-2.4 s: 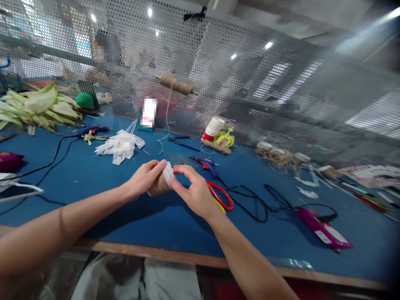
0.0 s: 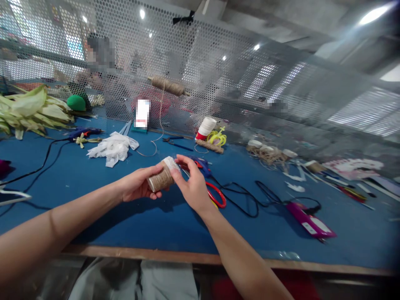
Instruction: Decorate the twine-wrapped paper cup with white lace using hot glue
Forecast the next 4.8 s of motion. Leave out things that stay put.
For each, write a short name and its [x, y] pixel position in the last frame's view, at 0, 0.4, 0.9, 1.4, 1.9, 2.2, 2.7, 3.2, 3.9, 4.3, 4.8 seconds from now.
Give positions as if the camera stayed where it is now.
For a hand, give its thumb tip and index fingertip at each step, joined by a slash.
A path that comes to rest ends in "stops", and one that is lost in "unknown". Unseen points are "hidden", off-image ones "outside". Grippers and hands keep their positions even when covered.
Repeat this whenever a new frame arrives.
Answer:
twine-wrapped paper cup: [162, 177] [161, 174] [165, 177] [166, 181] [166, 179] [166, 179] [160, 171] [161, 165] [161, 164] [159, 163] [155, 159]
white lace strip: [171, 167] [171, 166] [175, 172] [179, 180] [178, 178] [180, 178] [171, 177] [170, 174] [167, 179] [166, 181] [162, 173]
blue hot glue gun: [203, 166] [203, 166] [203, 166] [203, 166] [203, 166] [203, 166] [203, 166] [203, 166] [199, 163] [205, 152] [204, 167]
left hand: [162, 165]/[171, 175] [159, 161]/[171, 177] [167, 175]/[167, 173] [164, 193]/[168, 170] [164, 190]/[165, 168] [164, 191]/[166, 169] [164, 167]/[159, 167] [163, 172]/[157, 159] [161, 168]/[160, 156] [159, 168]/[157, 156] [155, 161]/[151, 150]
right hand: [175, 169]/[179, 156] [181, 166]/[180, 156] [185, 162]/[175, 163] [177, 164]/[171, 167] [182, 159]/[176, 161] [180, 165]/[180, 165] [172, 188]/[173, 190] [173, 173]/[178, 176] [200, 167]/[202, 169] [200, 162]/[203, 163] [193, 174]/[194, 175]

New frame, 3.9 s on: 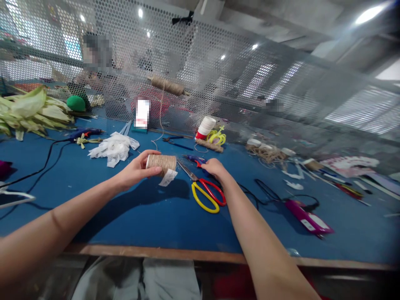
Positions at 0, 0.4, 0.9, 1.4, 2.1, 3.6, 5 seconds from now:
twine-wrapped paper cup: [162, 163] [160, 163] [156, 158] stops
white lace strip: [168, 178] [167, 180] [163, 172] stops
blue hot glue gun: [199, 162] [205, 151] [205, 165] stops
left hand: [162, 167]/[160, 155] [160, 167]/[157, 156] [156, 160]/[152, 150] [156, 160]/[152, 150] [157, 160]/[153, 152] [157, 156]/[155, 158] [157, 155]/[155, 158]
right hand: [200, 166]/[202, 168] [200, 161]/[203, 162] [194, 173]/[194, 174] [192, 176]/[199, 184] [192, 174]/[199, 183] [192, 176]/[195, 180] [194, 175]/[198, 180]

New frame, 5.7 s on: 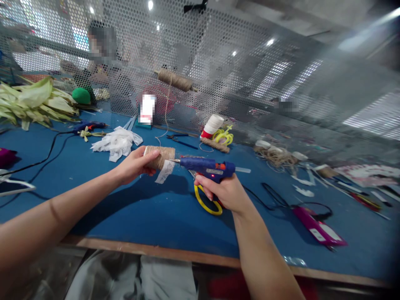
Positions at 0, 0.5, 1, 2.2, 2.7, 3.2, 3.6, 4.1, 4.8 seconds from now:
white lace strip: [166, 172] [168, 180] [168, 183] [170, 183] [170, 182] [170, 176] [170, 176] [172, 186] [169, 175]
blue hot glue gun: [209, 167] [214, 165] [216, 165] [217, 164] [217, 165] [214, 169] [215, 167] [217, 162] [213, 158]
left hand: [160, 151]/[159, 155] [162, 159]/[158, 152] [161, 162]/[158, 149] [164, 165]/[159, 150] [164, 161]/[159, 154] [161, 156]/[155, 156] [163, 158]/[157, 154] [165, 169]/[160, 154] [161, 158]/[156, 149]
right hand: [196, 176]/[197, 181] [201, 174]/[202, 182] [203, 174]/[205, 179] [204, 171]/[207, 183] [203, 173]/[205, 184] [200, 178]/[204, 184] [202, 176]/[205, 186] [203, 170]/[204, 178] [206, 158]/[205, 162]

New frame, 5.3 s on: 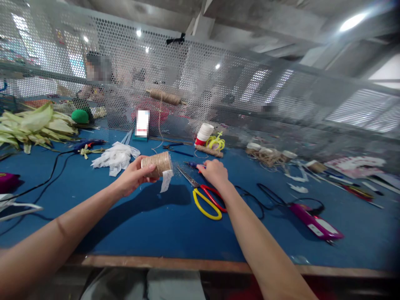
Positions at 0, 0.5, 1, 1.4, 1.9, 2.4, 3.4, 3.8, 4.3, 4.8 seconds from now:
twine-wrapped paper cup: [157, 165] [157, 166] [170, 166] [167, 174] [165, 176] [155, 185] [152, 192] [150, 194] [150, 194] [160, 179]
white lace strip: [166, 181] [166, 180] [176, 171] [171, 178] [163, 182] [157, 174] [159, 185] [158, 187] [159, 187] [168, 172]
left hand: [155, 165]/[153, 162] [155, 163]/[161, 162] [164, 188]/[159, 154] [162, 186]/[171, 177] [161, 183]/[166, 182] [157, 163]/[153, 165] [162, 171]/[157, 173] [161, 172]/[156, 174] [158, 164]/[159, 173] [164, 179]/[163, 169]
right hand: [197, 165]/[198, 164] [172, 180]/[169, 178] [177, 174]/[177, 173] [170, 181]/[172, 180] [170, 186]/[171, 186] [165, 196]/[170, 201] [163, 204]/[167, 208] [163, 206]/[167, 211] [164, 205]/[168, 210] [173, 187]/[174, 170]

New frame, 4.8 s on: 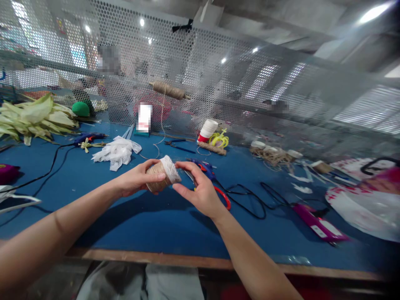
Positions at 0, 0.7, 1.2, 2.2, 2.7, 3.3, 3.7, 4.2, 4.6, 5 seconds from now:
twine-wrapped paper cup: [162, 175] [164, 175] [165, 177] [166, 177] [166, 177] [166, 176] [168, 183] [167, 180] [166, 176] [165, 171]
white lace strip: [171, 168] [170, 169] [171, 171] [175, 173] [175, 173] [174, 172] [177, 183] [175, 182] [175, 183] [175, 179]
blue hot glue gun: [206, 169] [206, 169] [206, 169] [206, 169] [206, 169] [206, 169] [206, 169] [204, 167] [204, 167] [209, 151]
left hand: [167, 175]/[165, 165] [173, 186]/[165, 167] [173, 191]/[164, 164] [174, 186]/[165, 166] [174, 183]/[166, 168] [172, 184]/[163, 163] [165, 196]/[171, 163] [169, 196]/[167, 162] [164, 188]/[166, 167] [165, 183]/[166, 158]
right hand: [176, 184]/[177, 167] [176, 177]/[176, 171] [176, 177]/[175, 171] [187, 177]/[178, 167] [183, 179]/[175, 170] [189, 173]/[185, 171] [179, 173]/[175, 170] [199, 162]/[190, 168] [206, 172]/[207, 171] [206, 162]/[206, 158]

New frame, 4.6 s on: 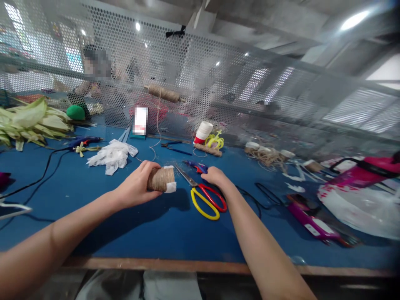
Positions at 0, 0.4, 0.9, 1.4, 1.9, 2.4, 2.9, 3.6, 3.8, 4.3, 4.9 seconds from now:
twine-wrapped paper cup: [162, 179] [161, 173] [155, 168] [155, 166] stops
white lace strip: [171, 186] [171, 182] [164, 176] [165, 177] [165, 177] [167, 179] [167, 180] [165, 180] [166, 181] [166, 178] [165, 177]
blue hot glue gun: [200, 168] [204, 153] [201, 170] [201, 174] [202, 173] [205, 172] [203, 170] [205, 170] [204, 172] [206, 173] [207, 172]
left hand: [160, 191]/[162, 170] [161, 186]/[162, 161] [157, 174]/[155, 158] [157, 174]/[152, 156] [156, 174]/[152, 155] [157, 176]/[154, 156] [158, 177]/[155, 157] [157, 175]/[154, 157] [157, 173]/[154, 158] stops
right hand: [202, 174]/[203, 173] [202, 164]/[202, 159] [190, 179]/[191, 179] [191, 180]/[190, 178] [191, 181]/[191, 178] [192, 179]/[195, 184] [191, 177]/[198, 187] [192, 178]/[197, 185] stops

